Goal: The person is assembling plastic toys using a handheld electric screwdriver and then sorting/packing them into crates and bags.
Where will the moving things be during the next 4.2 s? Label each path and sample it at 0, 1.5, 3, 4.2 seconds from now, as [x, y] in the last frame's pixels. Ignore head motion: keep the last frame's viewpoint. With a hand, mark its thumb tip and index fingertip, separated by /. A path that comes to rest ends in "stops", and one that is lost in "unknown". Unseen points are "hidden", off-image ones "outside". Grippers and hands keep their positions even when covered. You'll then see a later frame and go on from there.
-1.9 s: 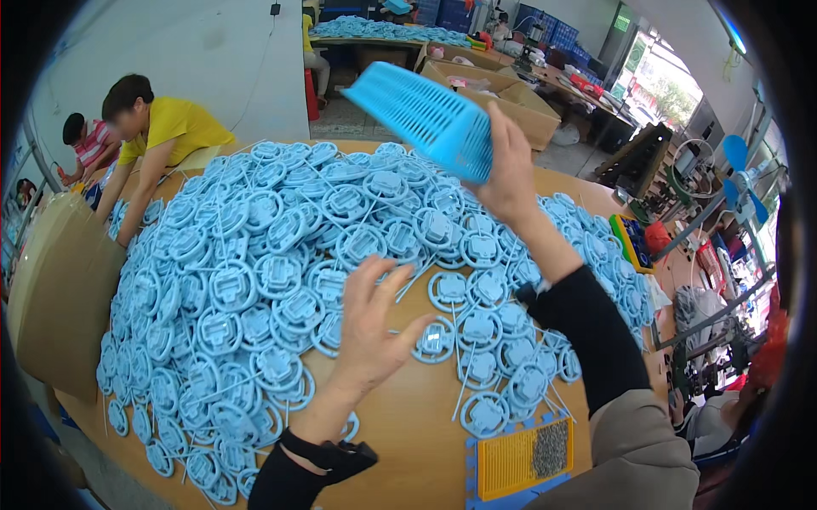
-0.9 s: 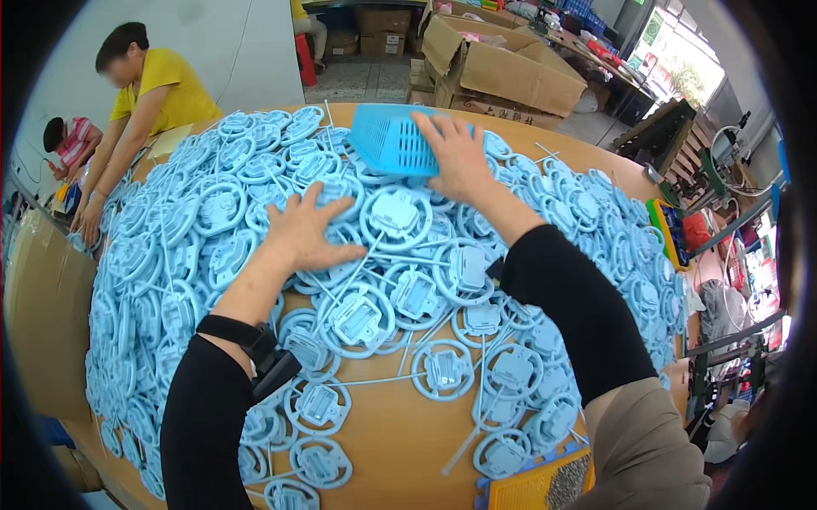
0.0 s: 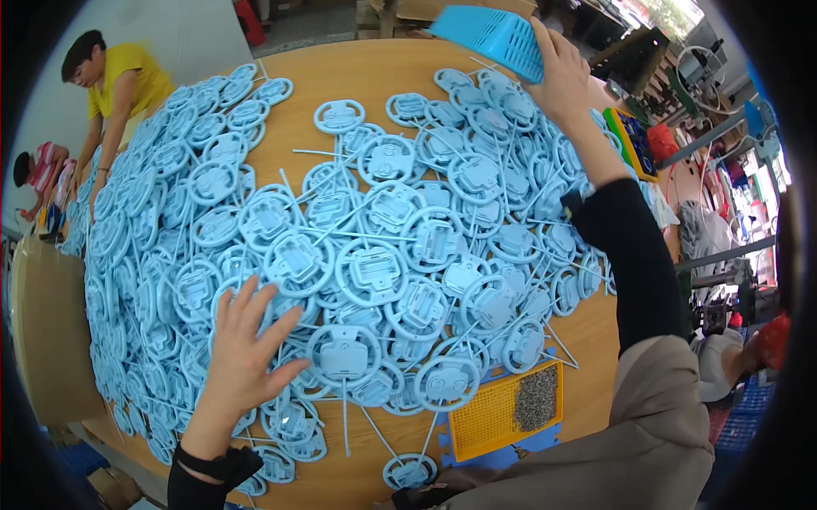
light blue plastic basket: [492, 41] [588, 77] hidden [240, 483]
heap of light blue toy steering wheels: [364, 255] [462, 225] [367, 279] [367, 279]
left hand: [303, 364]/[300, 314] [386, 348]/[381, 326] [467, 476]/[467, 461] [273, 501]/[275, 484]
right hand: [524, 78]/[532, 24] [575, 97]/[587, 67] outside/[745, 273] [611, 400]/[627, 371]

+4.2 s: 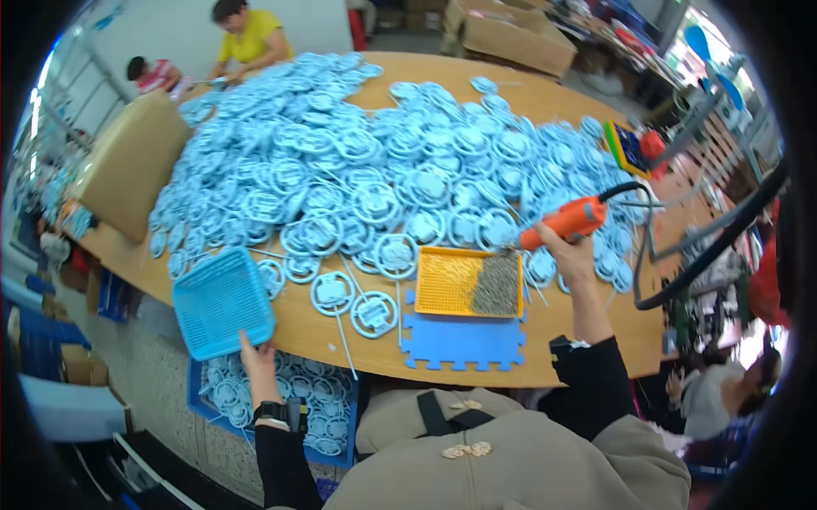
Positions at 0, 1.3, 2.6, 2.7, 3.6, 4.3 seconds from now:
light blue plastic basket: [223, 303] [206, 314] [245, 283] [236, 306] [320, 390] [320, 390]
orange electric screwdriver: [564, 223] [528, 258] [547, 243] [547, 243] [540, 244] [552, 241]
left hand: [239, 331]/[249, 329] [207, 345]/[210, 344] [316, 264]/[289, 245] [305, 267]/[283, 250] [488, 273]/[481, 269] [494, 273]/[492, 261]
right hand: [538, 228]/[554, 213] [507, 262]/[527, 244] [515, 249]/[540, 232] [516, 248]/[536, 235] [515, 248]/[528, 237] [528, 244]/[541, 231]

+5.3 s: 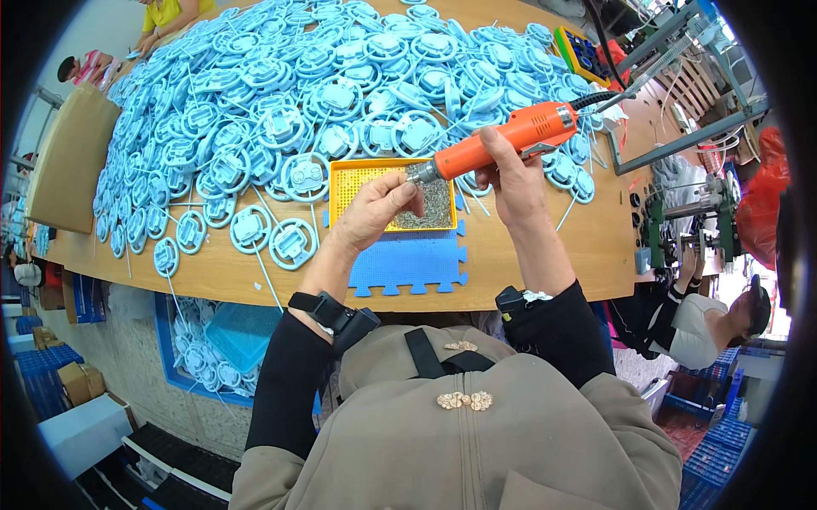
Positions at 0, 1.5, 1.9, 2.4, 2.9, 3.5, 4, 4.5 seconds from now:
left hand: [410, 186]/[419, 200] [370, 185]/[372, 177] unknown
right hand: [485, 131]/[484, 135] [487, 151]/[494, 141] unknown

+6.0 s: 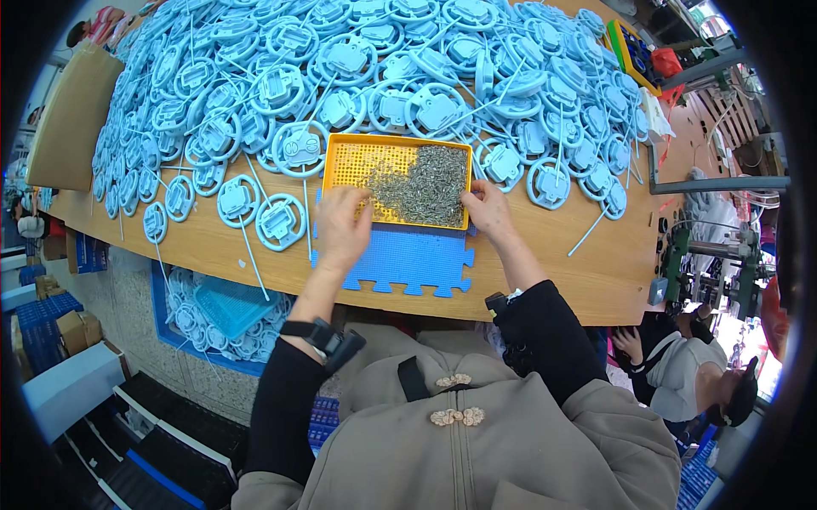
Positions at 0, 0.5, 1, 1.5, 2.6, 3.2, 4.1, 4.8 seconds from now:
yellow tray of screws: [397, 182] [396, 192] [389, 208] [414, 209] [394, 200] stops
left hand: [368, 205]/[363, 196] [317, 199]/[317, 184] [310, 225]/[311, 211] [332, 227]/[331, 211] [397, 231]/[402, 180] [395, 230]/[418, 195] [371, 236]/[397, 210] [379, 200]/[381, 164]
right hand: [463, 195]/[468, 190] [464, 209]/[467, 201] [460, 218]/[464, 198] [485, 211]/[485, 192] [460, 209]/[463, 189] [460, 210]/[462, 190] [461, 210]/[463, 192] [460, 197]/[463, 179]

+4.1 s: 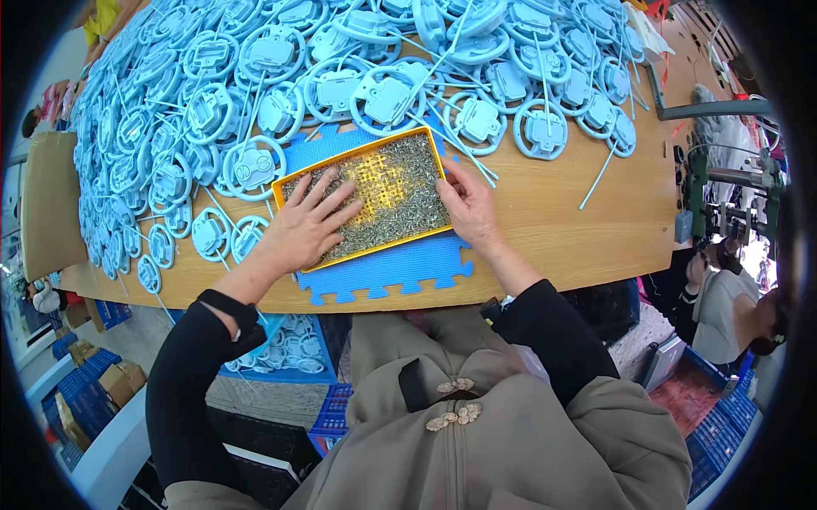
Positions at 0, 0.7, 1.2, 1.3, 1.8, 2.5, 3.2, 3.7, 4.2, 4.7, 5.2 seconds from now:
yellow tray of screws: [364, 199] [357, 202] [314, 175] [299, 175] [270, 167] [315, 171] [319, 151] [306, 179] [324, 198] [358, 192] [348, 187]
left hand: [345, 240]/[365, 204] [330, 208]/[322, 166] [381, 254]/[383, 196] [380, 258]/[378, 201] [357, 250]/[302, 189] [376, 250]/[364, 179] [414, 210]/[343, 173] [231, 252]/[203, 217] [256, 285]/[222, 240] [281, 233]/[266, 210] [429, 200]/[390, 162]
right hand: [439, 184]/[437, 161] [434, 170]/[434, 147] [413, 159]/[406, 139] [402, 159]/[395, 139] [377, 151]/[369, 131] [415, 145]/[412, 120] [419, 138]/[418, 116] [420, 166]/[410, 150] [431, 176]/[425, 159] [442, 172]/[446, 150] [437, 158]/[438, 157]

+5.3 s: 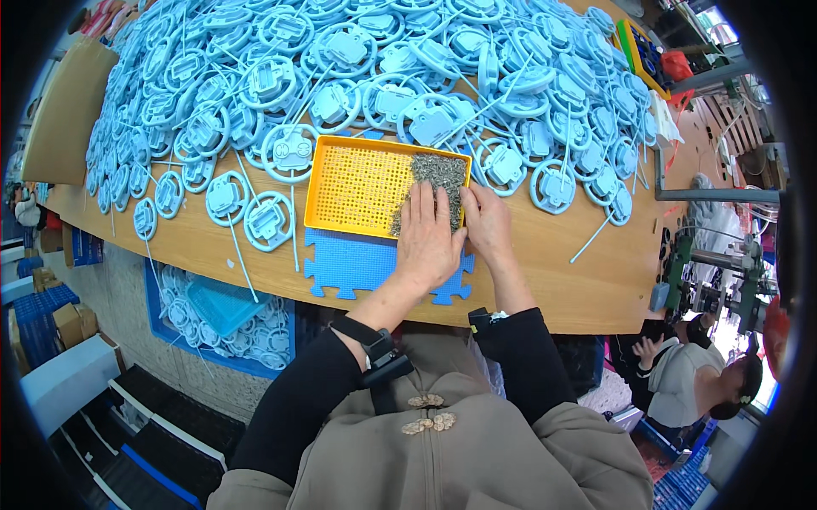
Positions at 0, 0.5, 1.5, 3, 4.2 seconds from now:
light blue plastic basket: [226, 305] [226, 305] [226, 305] [131, 267] hidden
yellow tray of screws: [387, 190] [361, 201] stops
large blue crate of toy wheels: [220, 319] [220, 319] [220, 319] [220, 319] [205, 304]
left hand: [459, 230]/[437, 187] [450, 248]/[426, 206] [254, 215]/[221, 196] [311, 464]/[315, 462] [202, 340]/[206, 338]
right hand: [465, 189]/[465, 189] [419, 190]/[414, 172] [280, 188]/[261, 161] [170, 297]/[176, 285] [324, 279]/[333, 274]

